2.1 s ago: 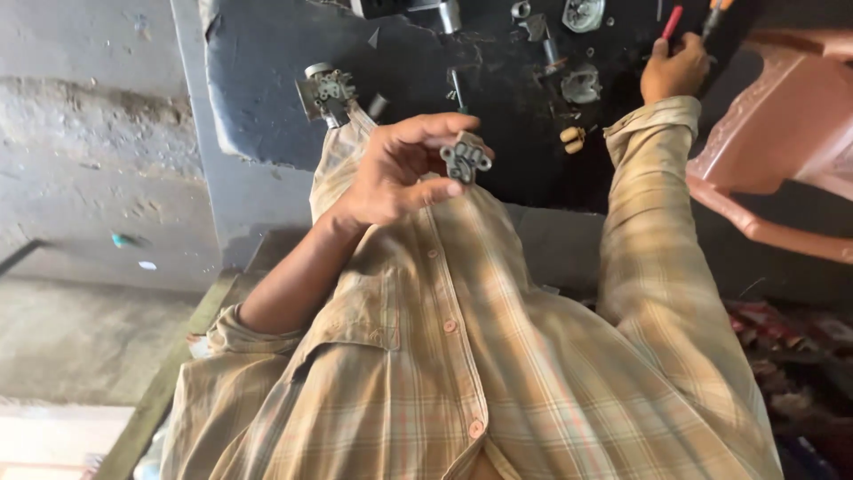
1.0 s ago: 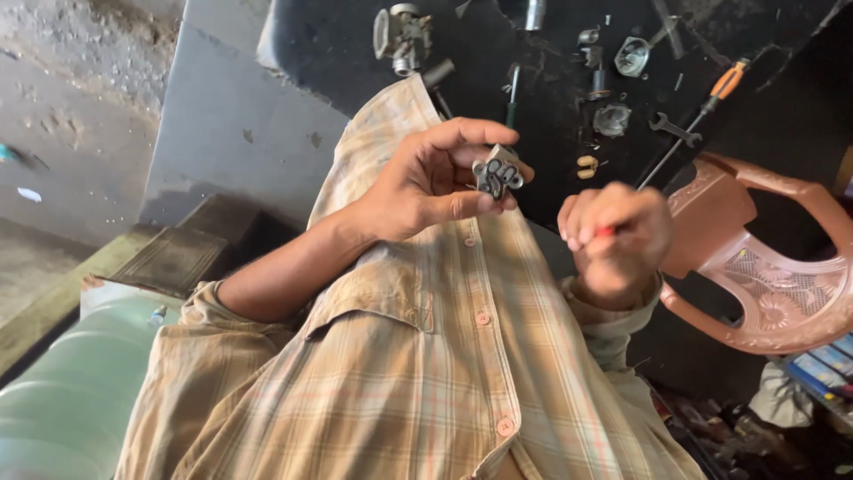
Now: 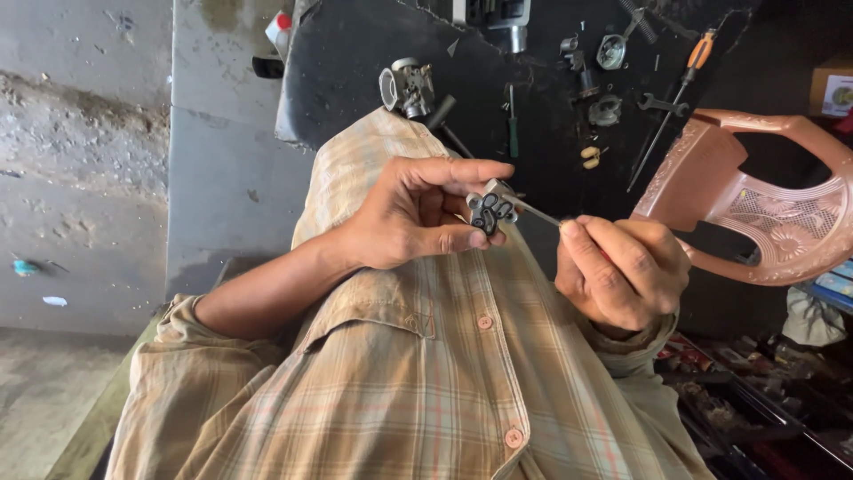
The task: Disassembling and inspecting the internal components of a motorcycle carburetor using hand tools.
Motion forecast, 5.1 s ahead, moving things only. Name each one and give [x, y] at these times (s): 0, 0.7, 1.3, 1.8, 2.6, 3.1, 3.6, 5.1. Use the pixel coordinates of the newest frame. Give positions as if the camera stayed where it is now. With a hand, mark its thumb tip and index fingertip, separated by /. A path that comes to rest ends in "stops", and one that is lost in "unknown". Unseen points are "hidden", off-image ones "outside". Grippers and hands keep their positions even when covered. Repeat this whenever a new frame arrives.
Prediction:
small metal carburetor jet block: [492, 208] [493, 204] [489, 195] [474, 195] [466, 237] [464, 242] stops
red-handled knife: [556, 223] [558, 226] [549, 218] [508, 208] [511, 244] [505, 246] stops
left hand: [478, 244]/[509, 173] [484, 237]/[509, 168] [477, 228]/[499, 166] [474, 228]/[488, 167] [460, 269]/[485, 215] [458, 267]/[483, 221] stops
right hand: [571, 213]/[565, 224] [565, 225]/[569, 227] [564, 223]/[566, 208] [539, 233]/[513, 211] [550, 256]/[520, 248] [541, 257]/[515, 250] [525, 258]/[504, 251] [534, 261]/[510, 255]

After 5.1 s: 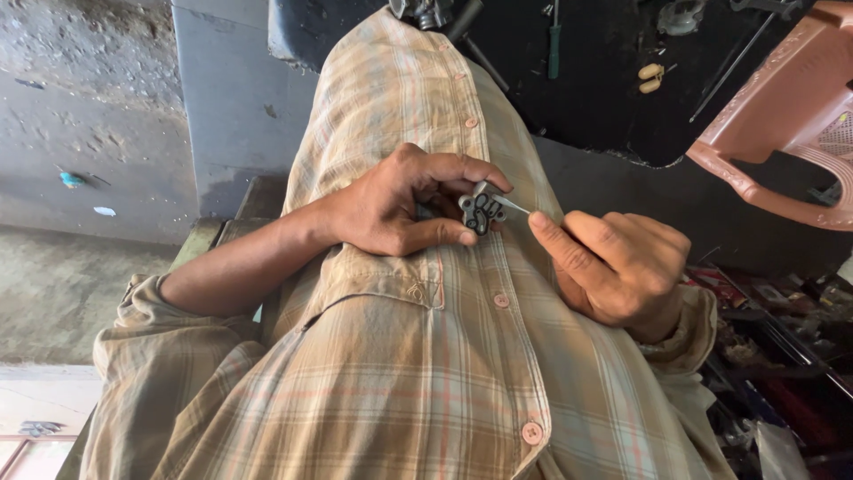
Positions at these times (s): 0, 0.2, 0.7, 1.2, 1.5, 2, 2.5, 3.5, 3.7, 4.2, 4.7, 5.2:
right hand: [566, 228]/[537, 221] [561, 225]/[536, 220] [555, 223]/[532, 213] [564, 218]/[545, 205] [560, 221]/[538, 210] [567, 216]/[550, 204] [555, 212]/[536, 200] [550, 218]/[537, 210] [547, 219]/[533, 211] [545, 216]/[534, 213] [534, 214]/[526, 213] [548, 205]/[530, 215]

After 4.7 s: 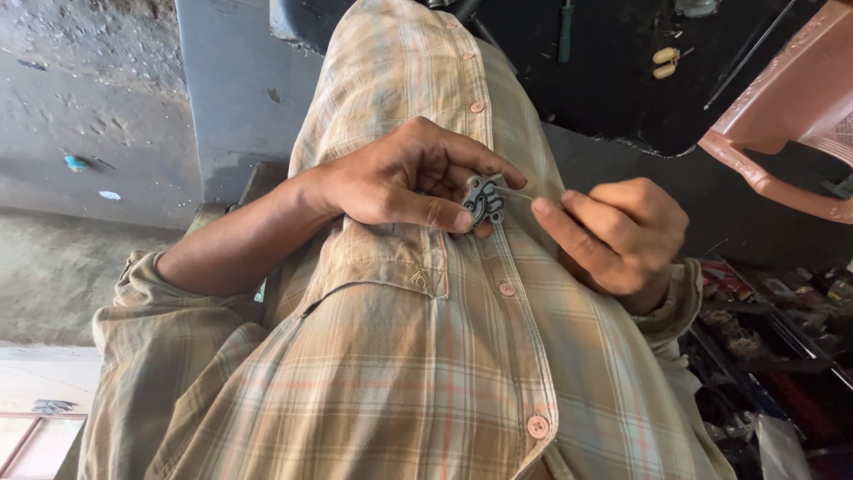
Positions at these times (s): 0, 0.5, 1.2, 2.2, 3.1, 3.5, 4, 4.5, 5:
small metal carburetor jet block: [484, 199] [485, 194] [488, 185] [547, 220] [551, 214] [526, 179] [529, 187] [526, 197] [533, 203]
red-handled knife: [528, 197] [534, 202] [529, 199] hidden [599, 230] [564, 242] [571, 220] [559, 229] [564, 239]
left hand: [470, 223]/[517, 180] [471, 219]/[516, 173] [477, 218]/[511, 169] [517, 273]/[580, 182] [515, 262]/[576, 174] [496, 237]/[575, 126] [501, 241]/[557, 151] [496, 253]/[559, 151] [493, 255]/[560, 153]
right hand: [545, 201]/[536, 200] [560, 193]/[540, 202] [549, 193]/[539, 198] [670, 194]/[686, 170] [606, 225]/[618, 203] [565, 229]/[579, 217] [572, 211]/[604, 188] [562, 222]/[584, 202] [553, 235]/[577, 225]

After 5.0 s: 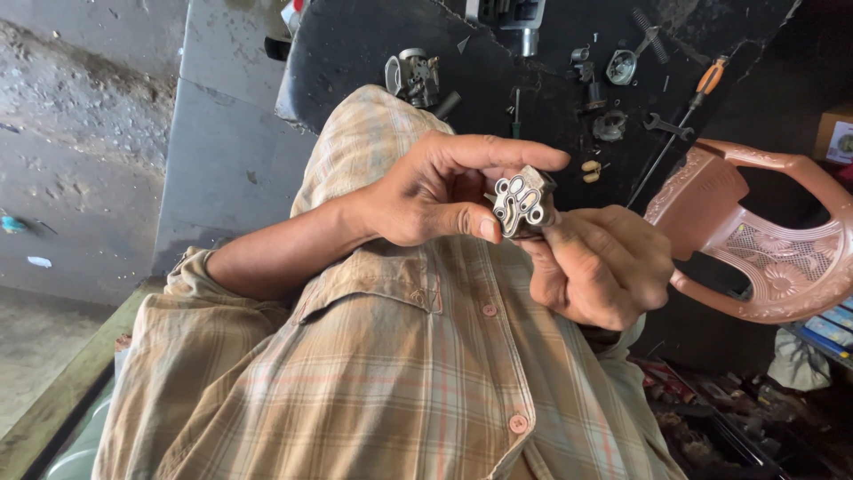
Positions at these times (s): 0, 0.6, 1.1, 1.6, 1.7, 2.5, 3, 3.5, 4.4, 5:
small metal carburetor jet block: [524, 203] [433, 171] [392, 155] [358, 146] [359, 148] [389, 157] [391, 162] [396, 161] [409, 167] [405, 139]
red-handled knife: [544, 232] [463, 196] [419, 183] [400, 171] [399, 168] [417, 166] [435, 166] [439, 172] [459, 186] [435, 150]
left hand: [493, 242]/[543, 169] [417, 215]/[442, 127] [370, 198]/[398, 114] [322, 186]/[379, 122] [320, 182]/[382, 125] [358, 183]/[405, 140] [365, 190]/[404, 144] [376, 197]/[404, 132] [383, 200]/[417, 132] [369, 140]/[433, 119]
right hand: [536, 229]/[553, 221] [465, 180]/[476, 166] [408, 174]/[419, 157] [396, 158]/[400, 142] [399, 157]/[399, 138] [378, 178]/[434, 139] [388, 186]/[462, 151] [399, 179]/[475, 154] [406, 208]/[493, 175] [431, 150]/[466, 144]

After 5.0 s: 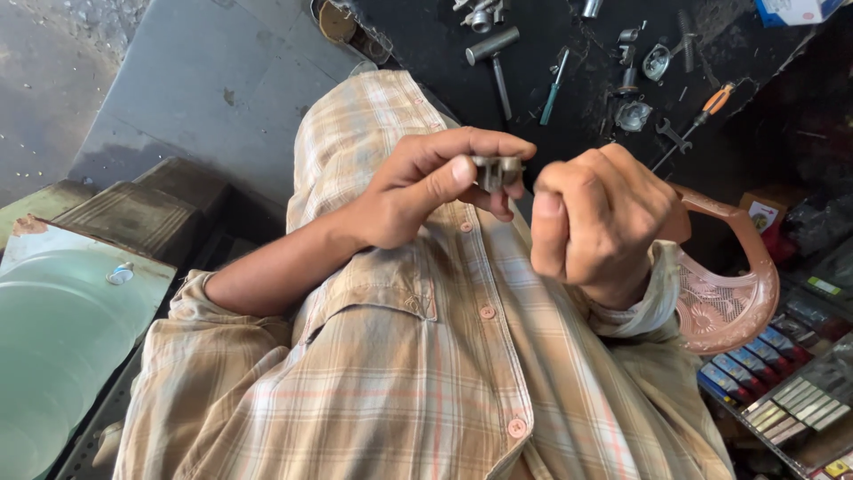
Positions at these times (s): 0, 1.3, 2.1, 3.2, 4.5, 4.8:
small metal carburetor jet block: [496, 172] [471, 151] [460, 152] [444, 128] [415, 151] [400, 131]
red-handled knife: [532, 195] [491, 174] [506, 189] [527, 131] [420, 155] [406, 131]
left hand: [467, 171]/[522, 152] [437, 128]/[473, 151] [431, 95]/[467, 153] [427, 71]/[446, 131] [414, 107]/[420, 159] [390, 92]/[408, 129]
right hand: [540, 204]/[555, 190] [507, 169]/[501, 164] [523, 197]/[524, 187] [545, 145]/[551, 123] [447, 174]/[424, 154] [431, 147]/[413, 128]

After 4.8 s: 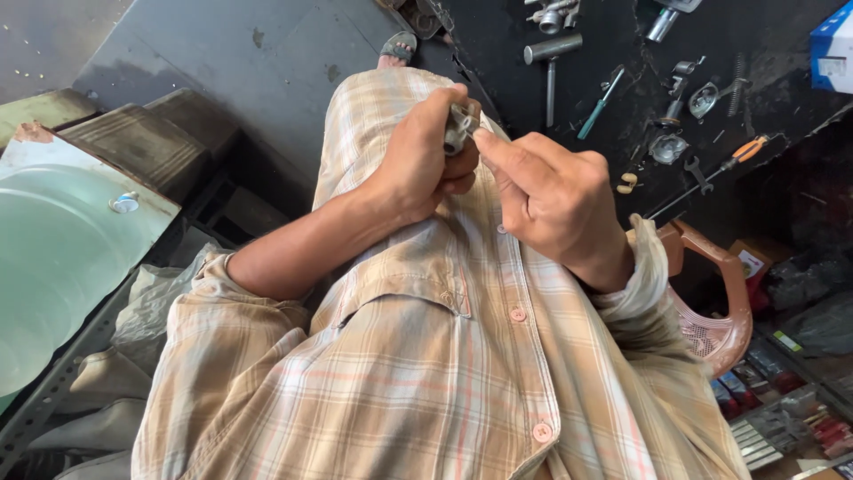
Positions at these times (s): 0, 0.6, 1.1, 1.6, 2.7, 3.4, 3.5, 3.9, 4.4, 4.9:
small metal carburetor jet block: [458, 128] [452, 122] [464, 134] [469, 141] [491, 159] [571, 215] [560, 195] [557, 198] [550, 221] [549, 234]
red-handled knife: [473, 132] [462, 126] [470, 150] hidden hidden [611, 240] [630, 239] [603, 203] [600, 224] [589, 246]
left hand: [456, 86]/[467, 127] [444, 85]/[455, 125] [439, 94]/[449, 133] [440, 107]/[462, 134] [490, 77]/[520, 143] [576, 226]/[595, 213] [565, 224]/[597, 178] [552, 198]/[601, 164] [551, 247]/[586, 209] [540, 257]/[561, 224]
right hand: [494, 152]/[483, 131] [472, 143]/[469, 124] [474, 166]/[471, 152] [480, 180]/[479, 172] [474, 190]/[513, 124] [556, 244]/[612, 195] [583, 239]/[619, 196] [610, 207]/[617, 186] [629, 217]/[621, 205] [609, 245]/[607, 236]

